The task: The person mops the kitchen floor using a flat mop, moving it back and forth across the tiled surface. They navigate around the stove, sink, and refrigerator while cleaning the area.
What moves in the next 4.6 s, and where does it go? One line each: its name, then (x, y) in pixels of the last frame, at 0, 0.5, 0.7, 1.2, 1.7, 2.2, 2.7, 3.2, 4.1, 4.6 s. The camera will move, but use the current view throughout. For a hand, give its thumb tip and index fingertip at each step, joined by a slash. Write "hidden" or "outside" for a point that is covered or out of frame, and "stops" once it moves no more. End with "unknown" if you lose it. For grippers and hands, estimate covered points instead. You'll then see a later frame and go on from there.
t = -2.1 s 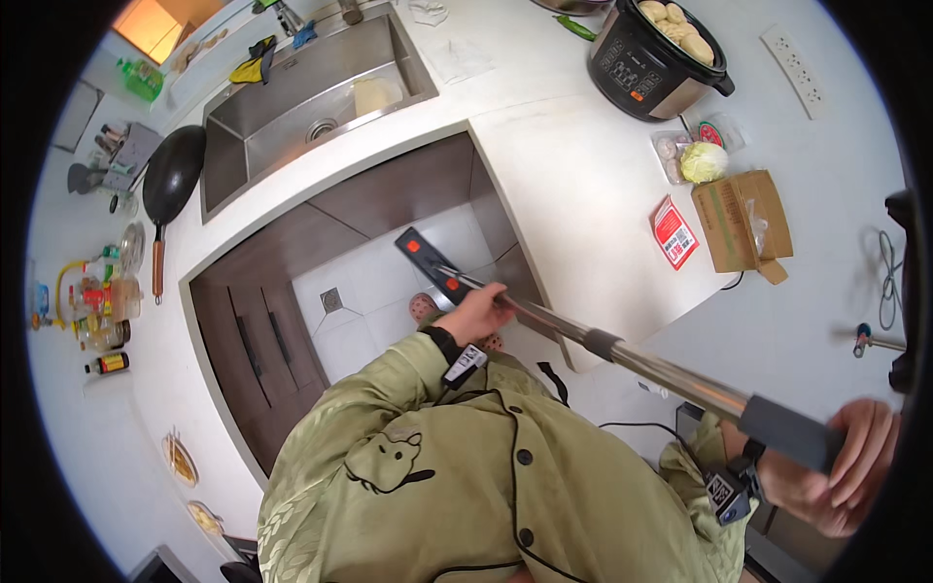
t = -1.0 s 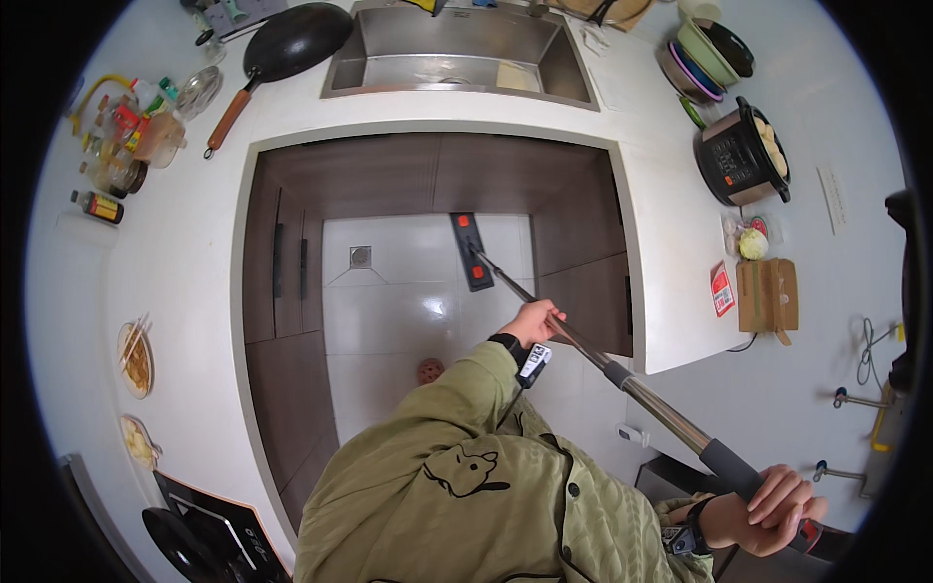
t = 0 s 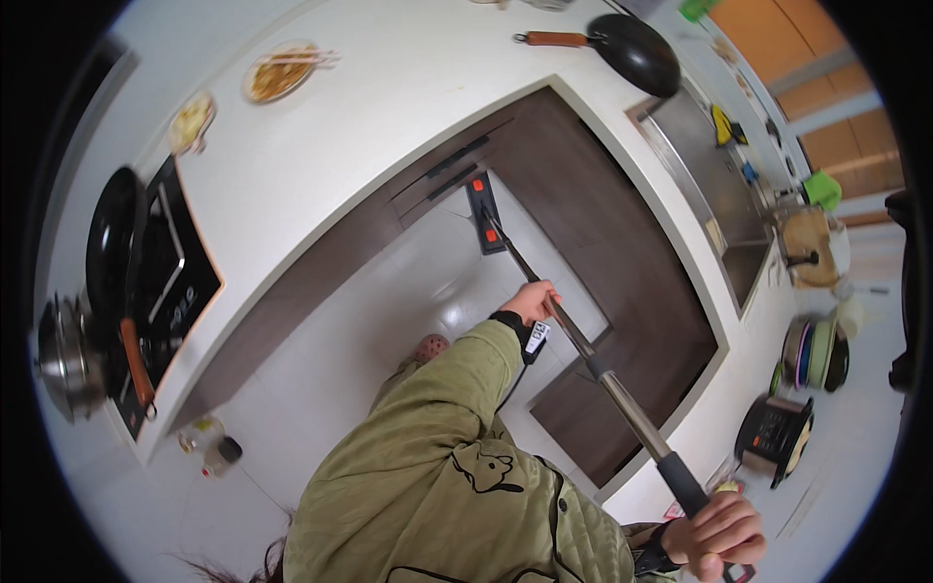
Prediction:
flat mop with metal pole: (561, 316) (539, 361) (511, 375) (362, 415) (247, 465) (254, 497) (298, 461) (263, 459) (262, 453) (249, 455)
left hand: (551, 287)/(550, 288) (537, 325)/(539, 327) (509, 338)/(513, 340) (383, 370)/(389, 370) (276, 410)/(277, 413) (278, 428)/(281, 432) (327, 414)/(331, 412) (285, 414)/(293, 408) (283, 405)/(295, 403) (268, 407)/(278, 405)
right hand: (712, 564)/(721, 562) (814, 498)/(810, 492) (812, 474)/(807, 470) (630, 538)/(643, 517) outside/(269, 582) outside (463, 578)/(463, 546) (345, 516)/(329, 479) (339, 524)/(322, 487) (309, 525)/(294, 484)

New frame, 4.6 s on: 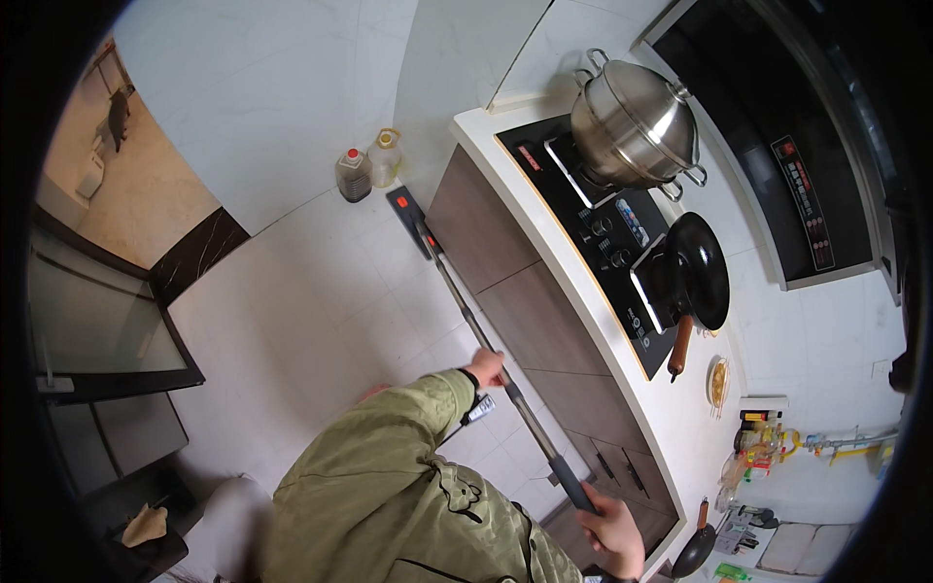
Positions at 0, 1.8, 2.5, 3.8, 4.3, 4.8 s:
flat mop with metal pole: (483, 341) (455, 393) (462, 365) (468, 350) (478, 362) (477, 347)
left hand: (504, 354)/(502, 362) (450, 370)/(453, 370) (464, 341)/(464, 342) (490, 362)/(487, 366) (498, 382)/(486, 396) (496, 359)/(490, 377)
right hand: (579, 521)/(584, 492) (582, 556)/(565, 515) (521, 537)/(525, 491) (547, 559)/(554, 513) (552, 561)/(562, 523) (554, 533)/(562, 496)

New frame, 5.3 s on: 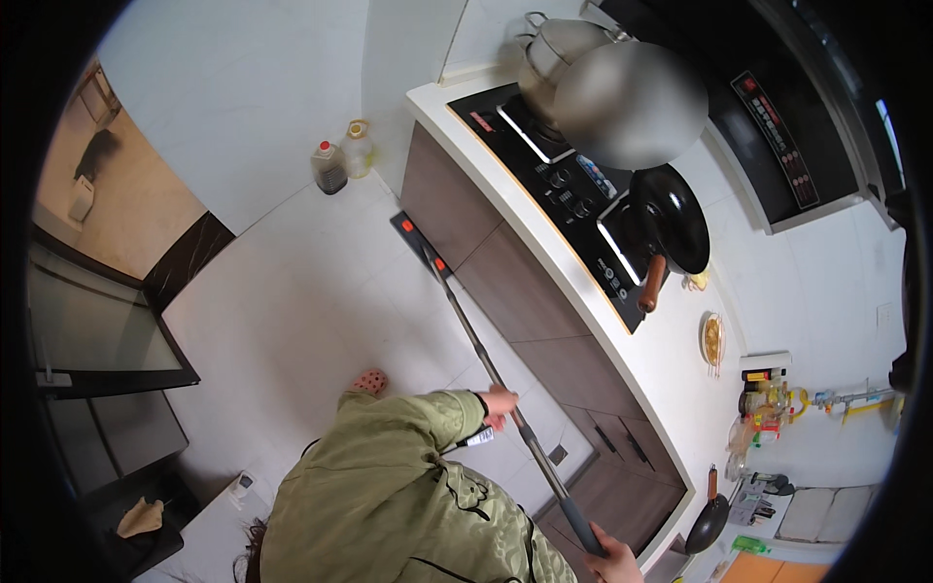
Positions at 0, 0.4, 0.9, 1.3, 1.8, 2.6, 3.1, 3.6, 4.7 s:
flat mop with metal pole: (493, 376) (526, 374) (551, 383) (562, 365) (572, 375) (557, 367) (520, 327) (544, 374) (503, 342)
left hand: (517, 396)/(504, 409) (539, 388)/(529, 396) (575, 410)/(575, 422) (572, 371)/(573, 381) (583, 378)/(583, 387) (572, 386)/(566, 385) (536, 333)/(533, 342) (571, 385)/(565, 396) (519, 343)/(518, 356)
right hand: (586, 558)/(589, 539) (625, 521)/(629, 493) (670, 520)/(664, 502) (678, 475)/(667, 455) (681, 471)/(670, 454) (655, 460)/(648, 439) (632, 431)/(621, 410) (656, 458)/(646, 435) (626, 441)/(613, 417)

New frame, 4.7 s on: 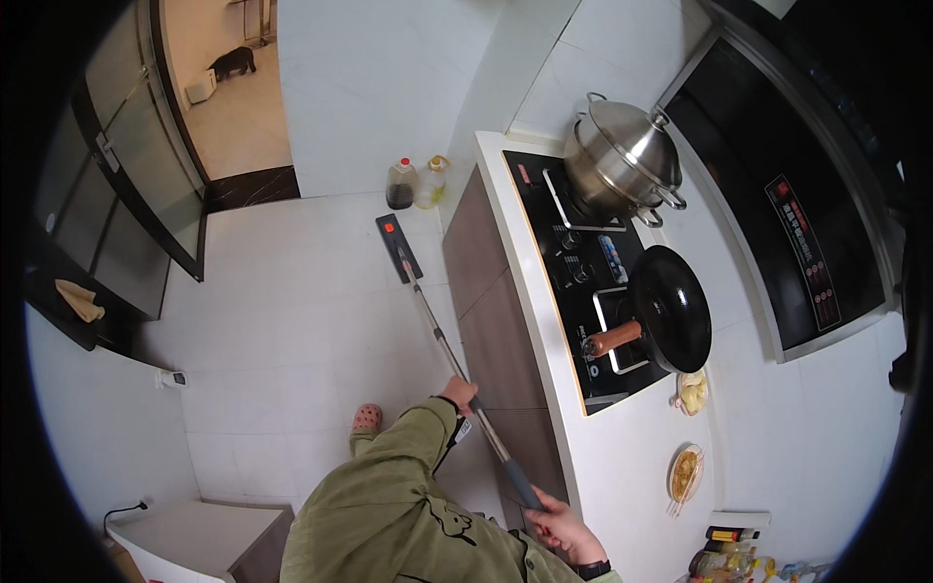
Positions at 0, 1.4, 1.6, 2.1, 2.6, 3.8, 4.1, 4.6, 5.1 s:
flat mop with metal pole: (456, 369) (389, 281) (389, 302) (379, 271) (371, 247) (372, 262) (364, 308) (376, 309) (381, 294)
left hand: (477, 390)/(470, 403) (419, 313)/(417, 325) (416, 326)/(417, 333) (408, 303)/(410, 303) (395, 273)/(396, 280) (398, 292)/(397, 299) (391, 347)/(393, 359) (409, 352)/(405, 365) (406, 318)/(406, 323)
right hand: (530, 522)/(530, 493) (433, 435)/(445, 410) (457, 475)/(473, 439) (449, 396)/(453, 359) (410, 356)/(421, 336) (403, 380)/(423, 366) (381, 430)/(387, 423) (436, 500)/(435, 486) (431, 473)/(442, 454)

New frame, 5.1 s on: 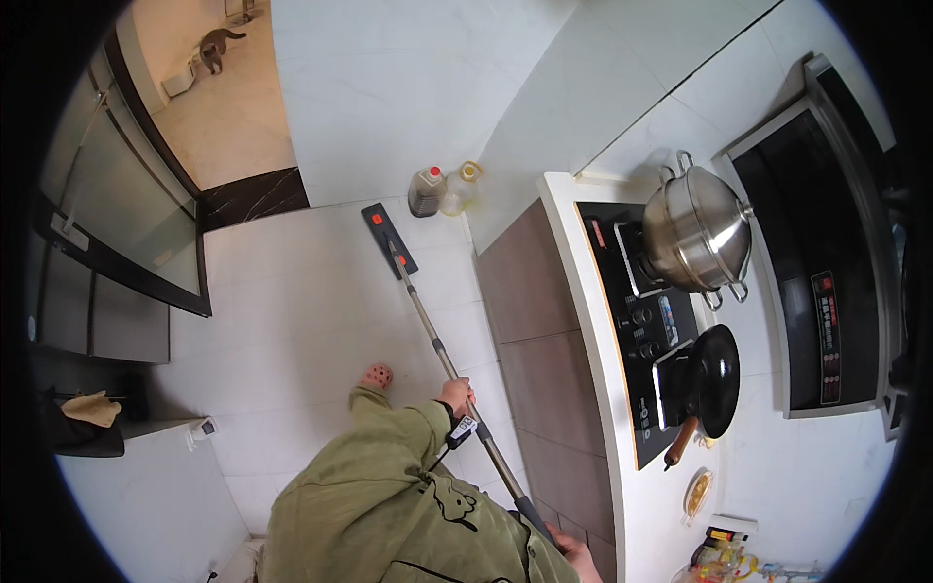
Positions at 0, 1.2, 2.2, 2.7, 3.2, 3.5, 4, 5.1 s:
flat mop with metal pole: (452, 372) (468, 269) (427, 346) (467, 463) (424, 443) (339, 387) (268, 383) (428, 502)
left hand: (466, 377)/(468, 383) (468, 280)/(468, 282) (421, 339)/(422, 342) (476, 429)/(475, 432) (446, 420)/(441, 421) (372, 384)/(363, 385) (317, 373)/(308, 368) (451, 469)/(453, 468)
right hand: (544, 554)/(545, 534) (730, 338)/(718, 363) (655, 516)/(645, 518) outside outside outside outside outside

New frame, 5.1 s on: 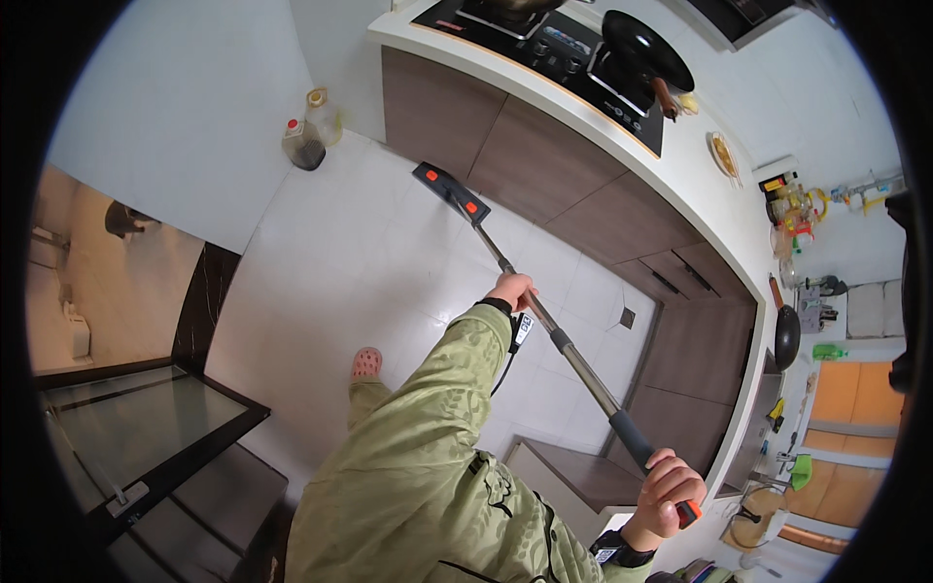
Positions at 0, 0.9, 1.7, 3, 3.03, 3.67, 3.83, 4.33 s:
flat mop with metal pole: (539, 312) (367, 359) (546, 329) (554, 371) (548, 372) (385, 393) (403, 410) (591, 417)
left hand: (529, 286)/(530, 285) (384, 339)/(387, 348) (514, 291)/(517, 310) (548, 344)/(547, 345) (538, 343)/(538, 345) (374, 356)/(378, 364) (387, 360)/(391, 368) (544, 362)/(542, 371)
right hand: (665, 506)/(666, 504) (708, 475)/(681, 480) (677, 536)/(683, 527) (738, 527)/(725, 529) (744, 522)/(731, 524) (627, 483)/(616, 487) (634, 541)/(631, 535) outside/(678, 582)

